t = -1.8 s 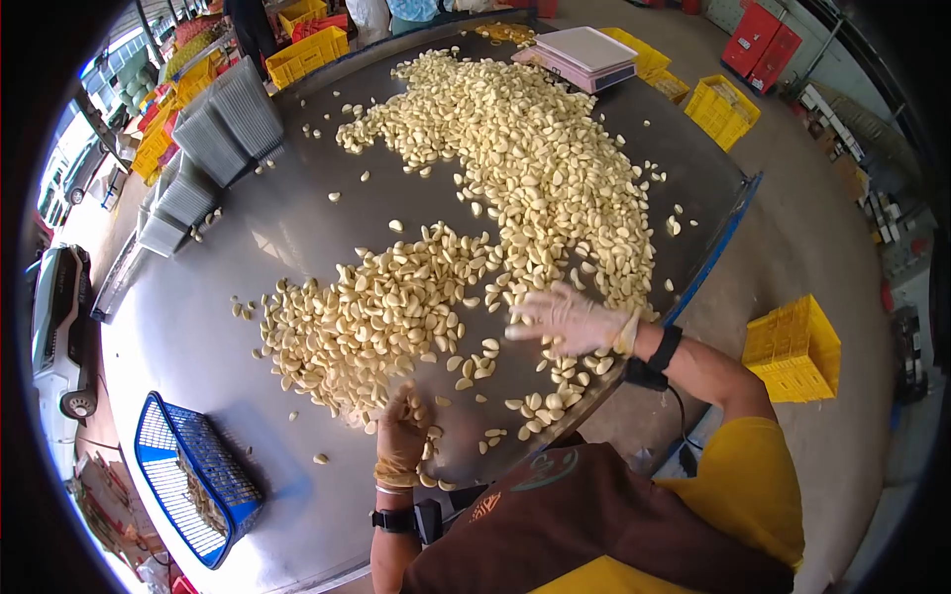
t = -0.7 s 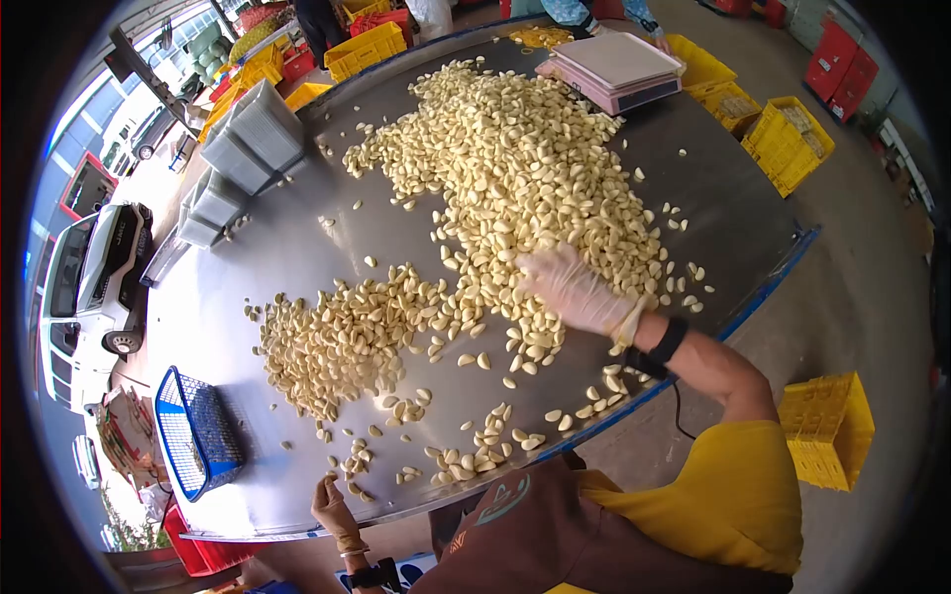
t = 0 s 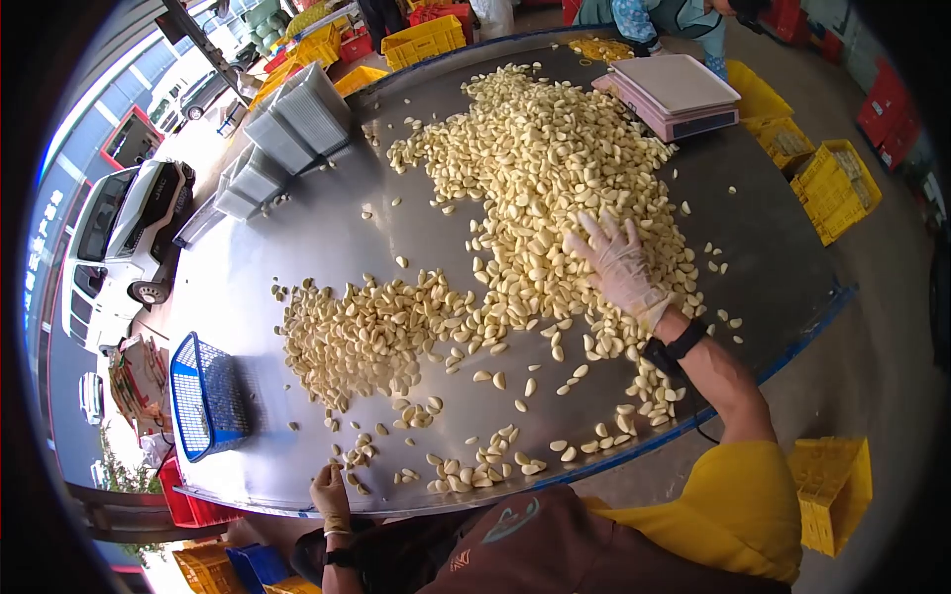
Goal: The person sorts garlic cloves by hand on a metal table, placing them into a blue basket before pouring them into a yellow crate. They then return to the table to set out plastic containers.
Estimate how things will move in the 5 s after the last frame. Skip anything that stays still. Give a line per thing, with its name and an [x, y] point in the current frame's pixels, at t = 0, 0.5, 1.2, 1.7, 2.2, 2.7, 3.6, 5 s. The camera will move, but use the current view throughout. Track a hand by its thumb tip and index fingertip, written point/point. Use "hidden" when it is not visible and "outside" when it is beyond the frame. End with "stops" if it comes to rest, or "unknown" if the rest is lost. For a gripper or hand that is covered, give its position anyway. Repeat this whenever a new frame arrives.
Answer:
large heap of peeled garlic cloves: [557, 186] [548, 181] [515, 207] [530, 203] [537, 206] [540, 195] [549, 195] [549, 195]
handful of blemished garlic cloves: hidden hidden hidden [374, 392] [372, 390] [370, 388] [419, 415] [394, 401]
left hand: [333, 465]/[338, 467] [318, 434]/[328, 430] [321, 374]/[330, 365] [361, 378]/[374, 374] [356, 377]/[369, 372] [353, 378]/[367, 372] [406, 395]/[429, 397] [382, 386]/[395, 384]
right hand: [589, 273]/[569, 236] [536, 312]/[519, 297] [455, 390]/[433, 353] [408, 316]/[405, 282] [535, 367]/[519, 337] [517, 291]/[501, 279] [473, 351]/[473, 340] [484, 396]/[441, 378]

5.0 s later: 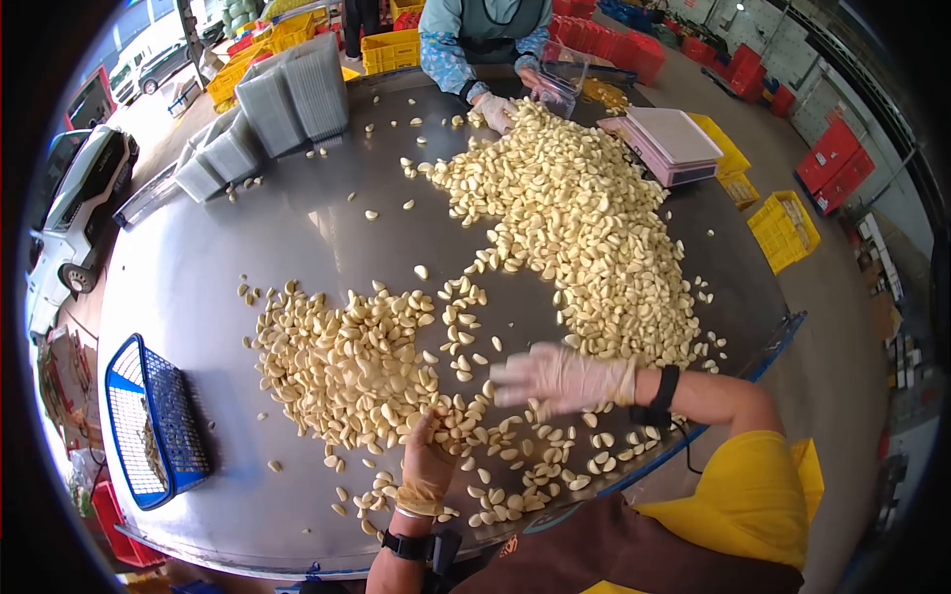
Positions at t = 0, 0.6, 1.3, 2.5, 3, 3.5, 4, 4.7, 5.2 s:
large heap of peeled garlic cloves: [580, 215] [568, 204] [586, 222] [578, 200] [555, 215] [576, 209] stops
handful of blemished garlic cloves: [443, 431] [442, 431] [491, 446] [564, 422] [506, 453] [550, 435] [495, 449] [464, 463] [484, 456]
left hand: [427, 414]/[443, 412] [421, 415]/[435, 412] [478, 427]/[499, 425] [556, 409]/[566, 408] [493, 441]/[504, 434] [539, 423]/[549, 422] [483, 441]/[490, 433] [448, 456]/[455, 446] [465, 447]/[473, 437]
right hand: [544, 416]/[502, 401] [625, 283]/[604, 281] [592, 344]/[598, 339] [610, 213]/[620, 186] [688, 277]/[707, 264] [652, 322]/[647, 274] [643, 333]/[627, 322] [632, 307]/[629, 292] [584, 260]/[584, 240]

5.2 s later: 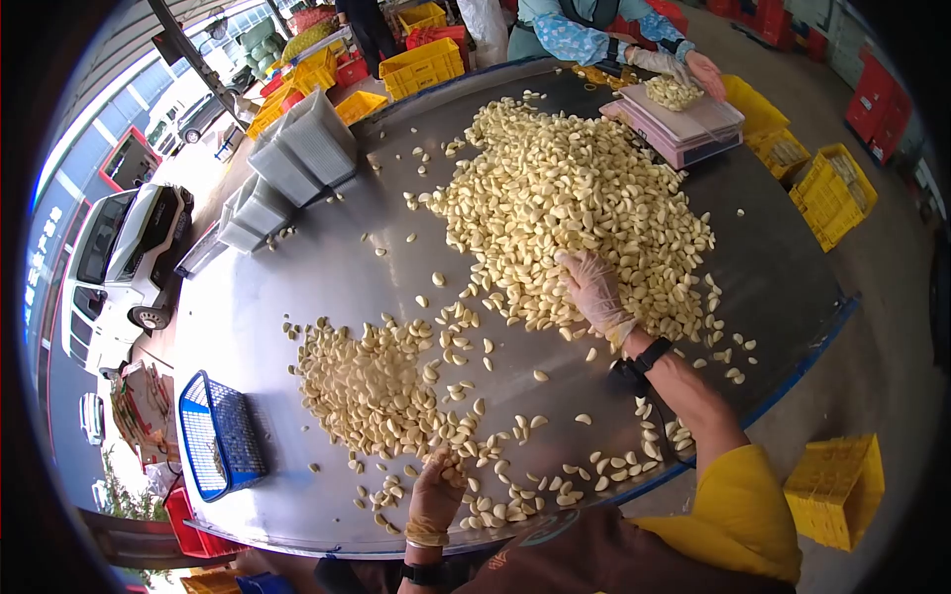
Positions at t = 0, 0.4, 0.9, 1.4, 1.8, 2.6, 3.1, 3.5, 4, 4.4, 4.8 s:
handful of blemished garlic cloves: [452, 469] [489, 453] [483, 466] [467, 452] [483, 454] [541, 439] [516, 452] [508, 456] [571, 437] stops
left hand: [435, 461]/[444, 453] [473, 440]/[484, 433] [464, 450]/[478, 452] [451, 441]/[464, 437] [469, 444]/[480, 440] [533, 420]/[547, 419] [504, 439]/[516, 437] [494, 441]/[506, 435] [563, 423]/[577, 423] stops
right hand: [562, 276]/[557, 256] [558, 274]/[560, 273] [532, 461]/[531, 452] [658, 294]/[657, 275] [646, 291]/[650, 276] [608, 336]/[618, 331] [624, 449]/[615, 433] [667, 343]/[659, 330] [699, 343]/[701, 341] [648, 361]/[652, 357] [631, 387]/[637, 378]

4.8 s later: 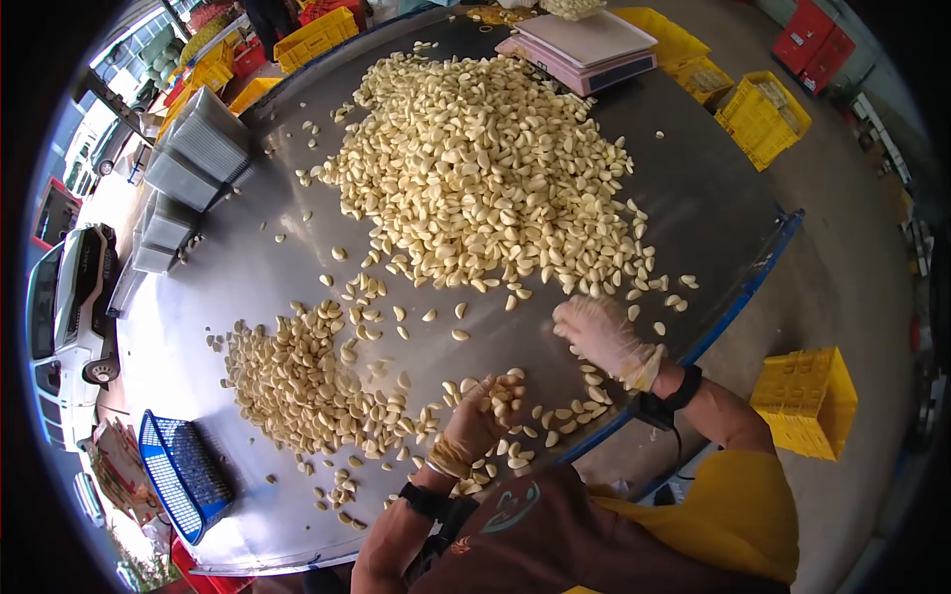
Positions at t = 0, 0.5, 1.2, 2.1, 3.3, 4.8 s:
large heap of peeled garlic cloves: [475, 171] [475, 171] [475, 171] [475, 171] [441, 172] [251, 338]
small heap of peeled garlic cloves: [300, 383] [300, 383] [300, 383] [274, 397] [267, 388] [267, 388]
handful of blemished garlic cloves: [504, 396] [470, 407] [465, 400] [263, 476] [324, 464] [268, 467]
left hand: [488, 378]/[513, 380] [455, 388]/[481, 384] [446, 382]/[468, 373] [248, 477]/[246, 460] [306, 452]/[321, 441] [252, 465]/[260, 451]
right hand: [557, 332]/[562, 322] [490, 383]/[491, 371] [515, 271]/[512, 250] [327, 461]/[299, 450] [367, 277]/[365, 275] [240, 436]/[242, 427]

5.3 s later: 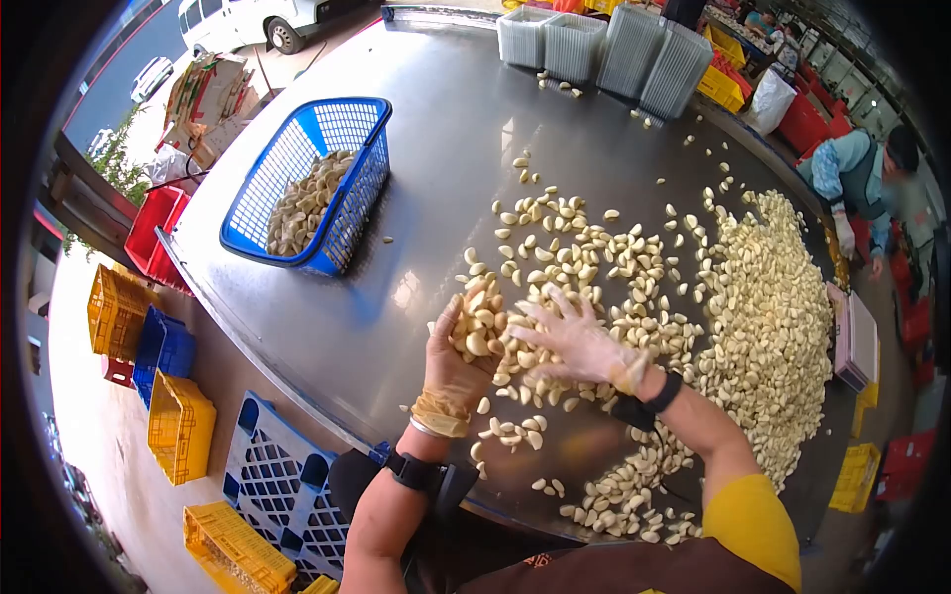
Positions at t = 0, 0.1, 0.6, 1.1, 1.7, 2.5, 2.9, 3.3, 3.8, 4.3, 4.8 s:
large heap of peeled garlic cloves: [765, 319] [765, 319] [785, 339] [791, 358] [793, 354] [786, 347] [779, 341] [770, 343] [770, 343] [780, 342] [782, 354]
small heap of peeled garlic cloves: [572, 304] [577, 321] [582, 333] [591, 329] [602, 310] [609, 292] [589, 311] [589, 311] [558, 351] [591, 322] [552, 288]
handful of blemished garlic cloves: [478, 322] [465, 314] [268, 174] hidden hidden hidden hidden hidden hidden hidden hidden
handful of blemished garlic cloves: hidden hidden hidden hidden hidden hidden hidden hidden hidden [581, 402] [560, 389]
left hand: [453, 300]/[481, 285] [432, 290]/[459, 272] [255, 143]/[255, 148] [522, 344]/[526, 323] [517, 358]/[530, 337] [474, 344]/[495, 324] [538, 363]/[556, 351] [620, 426]/[637, 423] [458, 335]/[470, 320] [579, 387]/[591, 381] [552, 380]/[570, 379]
right hand: [534, 374]/[515, 329] [591, 397]/[574, 360] [708, 426]/[722, 387] [647, 483]/[633, 456] [672, 358]/[671, 326] [591, 269]/[593, 241] [726, 376]/[733, 360] [705, 392]/[715, 373] [527, 497]/[501, 480] [690, 382]/[691, 369] [602, 354]/[609, 330]

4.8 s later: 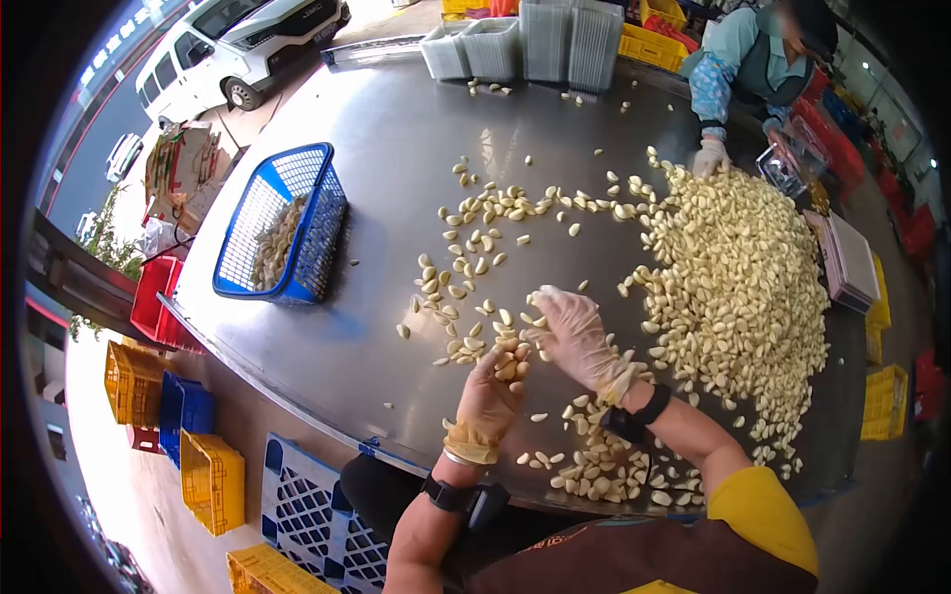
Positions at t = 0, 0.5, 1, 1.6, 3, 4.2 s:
large heap of peeled garlic cloves: [736, 282] [725, 275] [711, 245] [751, 245] [773, 282] [773, 282]
small heap of peeled garlic cloves: [475, 267] [465, 230] [496, 199] [649, 177] hidden hidden
handful of blemished garlic cloves: [511, 359] [414, 340] [398, 341] [437, 340] [485, 350] [508, 357]
left hand: [501, 352]/[520, 349] [399, 329]/[411, 316] [377, 327]/[391, 318] [421, 328]/[436, 319] [472, 336]/[488, 329] [496, 342]/[514, 336]
right hand: [547, 321]/[548, 296] [600, 270]/[608, 246] [443, 235]/[436, 216] [608, 223]/[614, 194] [596, 396]/[589, 363] [606, 335]/[597, 308]

